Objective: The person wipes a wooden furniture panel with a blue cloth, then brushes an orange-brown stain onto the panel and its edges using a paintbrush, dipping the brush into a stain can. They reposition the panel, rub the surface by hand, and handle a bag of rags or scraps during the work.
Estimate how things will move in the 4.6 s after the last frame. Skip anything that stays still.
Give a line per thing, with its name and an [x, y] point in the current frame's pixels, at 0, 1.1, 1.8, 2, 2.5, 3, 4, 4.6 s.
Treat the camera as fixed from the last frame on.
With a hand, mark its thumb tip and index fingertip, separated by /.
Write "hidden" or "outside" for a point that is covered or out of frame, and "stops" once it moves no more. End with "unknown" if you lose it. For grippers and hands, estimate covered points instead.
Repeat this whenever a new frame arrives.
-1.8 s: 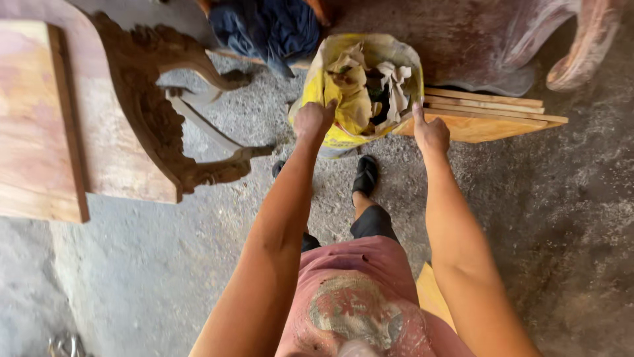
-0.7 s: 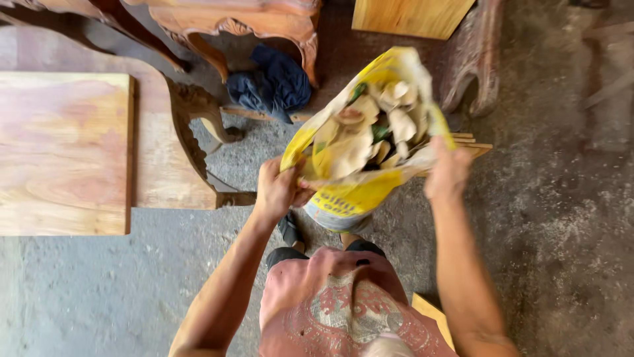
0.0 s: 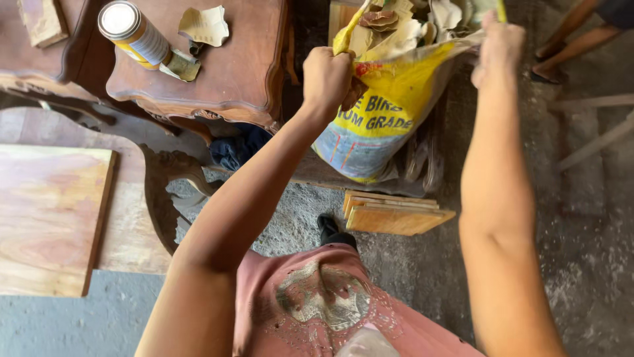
yellow and white sack of scraps: [386, 99] [363, 106] stops
small folded piece of sandpaper: [354, 92] hidden [177, 264] [180, 280] [148, 293] [138, 248] [237, 204] hidden
left hand: [348, 55]/[354, 75] [257, 183]/[257, 170] [176, 281]/[171, 269] [175, 295]/[172, 289] [147, 302]/[146, 293] [45, 294]/[35, 288] [105, 243]/[97, 235] [188, 200]/[171, 186]
right hand: outside/[480, 15] [420, 124]/[422, 124] [242, 231]/[253, 230] [188, 297]/[173, 268] [156, 304]/[148, 293] [129, 249]/[132, 253] [243, 193]/[234, 191] [202, 113]/[206, 81]

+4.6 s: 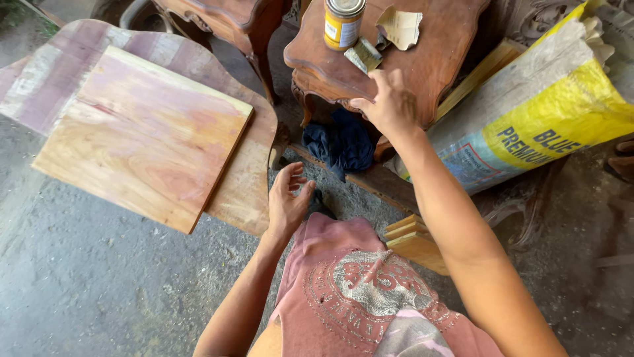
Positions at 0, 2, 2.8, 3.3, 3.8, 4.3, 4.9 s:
light rectangular wooden panel: [145, 137] [174, 178] [198, 170] [387, 72] [400, 64] [400, 64] hidden
curved-top striped wooden console table: [134, 114] [134, 114] [134, 114] [134, 114] [134, 114] [177, 135] [113, 120]
left hand: [312, 183]/[300, 163] [124, 173]/[85, 194] [170, 227]/[169, 206] [368, 130]/[372, 126] [243, 215]/[239, 199] [96, 222]/[85, 210] [74, 71]/[61, 70]

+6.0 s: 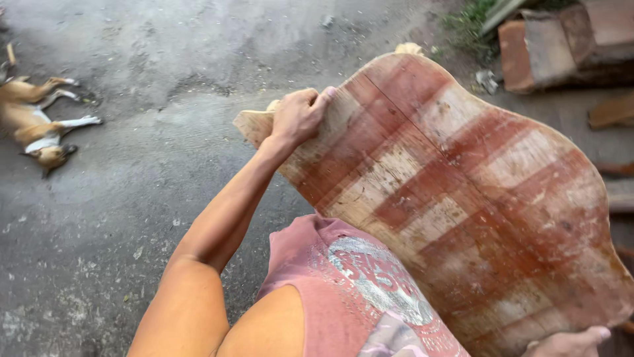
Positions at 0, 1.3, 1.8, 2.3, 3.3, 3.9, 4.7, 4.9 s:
curved-top striped wooden console table: [451, 198] outside outside outside outside hidden hidden hidden
left hand: [333, 90]/[316, 110] outside outside outside [432, 121]/[430, 139] [551, 268]/[549, 275] outside outside
right hand: [606, 327]/[583, 312] outside outside outside [402, 174]/[423, 179] [479, 323]/[477, 329] outside outside

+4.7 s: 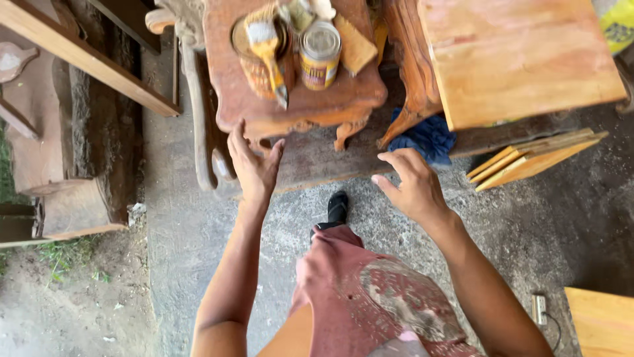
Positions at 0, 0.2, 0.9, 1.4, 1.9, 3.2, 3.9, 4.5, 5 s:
light rectangular wooden panel: [517, 60] [517, 60] [517, 60] [517, 60] [504, 55] [475, 84] [478, 79] [478, 76] [480, 74]
small folded piece of sandpaper: [323, 8] [323, 8] [319, 10] [443, 46] [543, 97] [597, 82] hidden hidden hidden
left hand: [282, 142]/[241, 120] [284, 92]/[234, 73] [263, 87]/[226, 68] [318, 100]/[286, 90] [446, 115]/[436, 134] [479, 34]/[452, 7] stops
right hand: [377, 179]/[386, 157] [374, 121]/[380, 93] [312, 49]/[316, 22] [465, 46]/[453, 42] [567, 89]/[558, 83] [547, 102]/[545, 97] [570, 83]/[579, 72] [557, 80]/[559, 73] [543, 80]/[547, 72]

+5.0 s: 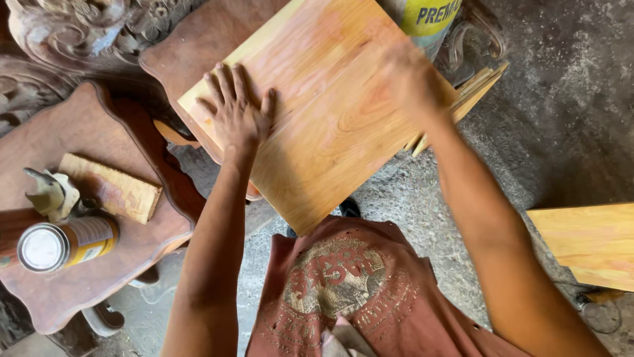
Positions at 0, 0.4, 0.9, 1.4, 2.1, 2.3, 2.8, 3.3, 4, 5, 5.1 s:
light rectangular wooden panel: [317, 104] [316, 105] [319, 98] [317, 102] [317, 96] [317, 94] [323, 94] [322, 95] [320, 91] [311, 97] [309, 94]
small folded piece of sandpaper: hidden [417, 30] [341, 80] [398, 32] [360, 46] [376, 25] [388, 31] [401, 37] [286, 121] [395, 21] [395, 20]
left hand: [272, 88]/[232, 62] [274, 86]/[233, 63] [273, 85]/[232, 61] [273, 87]/[233, 63] [276, 85]/[237, 60] [277, 82]/[237, 58] [277, 82]/[236, 56] [258, 85]/[231, 63] [255, 81]/[234, 54] stops
right hand: [380, 88]/[382, 75] [380, 58]/[378, 46] [345, 93]/[340, 84] [368, 61]/[367, 52] [353, 59]/[349, 48] [353, 49]/[350, 36] [332, 52]/[329, 42] [352, 57]/[350, 40] [298, 133]/[288, 119] [359, 54]/[355, 39] [336, 73]/[332, 57]

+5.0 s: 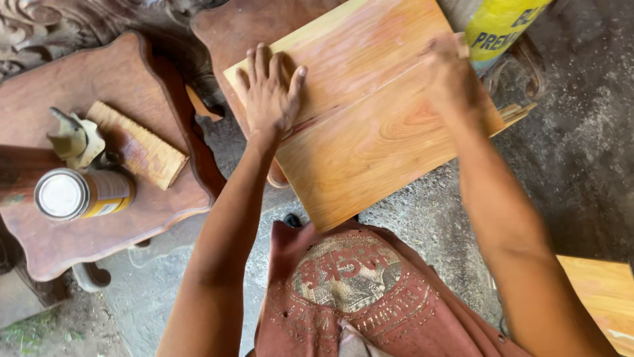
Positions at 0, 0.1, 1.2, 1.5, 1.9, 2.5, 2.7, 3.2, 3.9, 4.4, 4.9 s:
small folded piece of sandpaper: [459, 45] [458, 43] [455, 28] [447, 25] [452, 21] [393, 43] [375, 50] [334, 65] [315, 62] [301, 60] hidden
left hand: [302, 69]/[277, 54] [304, 71]/[276, 55] [308, 72]/[274, 53] [310, 70]/[274, 51] [312, 75]/[275, 56] [309, 71]/[276, 54] [308, 71]/[273, 53] [309, 72]/[272, 51] [295, 71]/[264, 49] [293, 70]/[263, 49] [278, 65]/[252, 45]
right hand: [413, 69]/[412, 53] [384, 82]/[384, 65] [409, 48]/[409, 33] [406, 47]/[403, 32] [398, 48]/[397, 33] [361, 70]/[355, 58] [373, 51]/[371, 35] [333, 81]/[325, 69] [335, 60]/[330, 47] [301, 83]/[290, 71] [316, 60]/[305, 51]

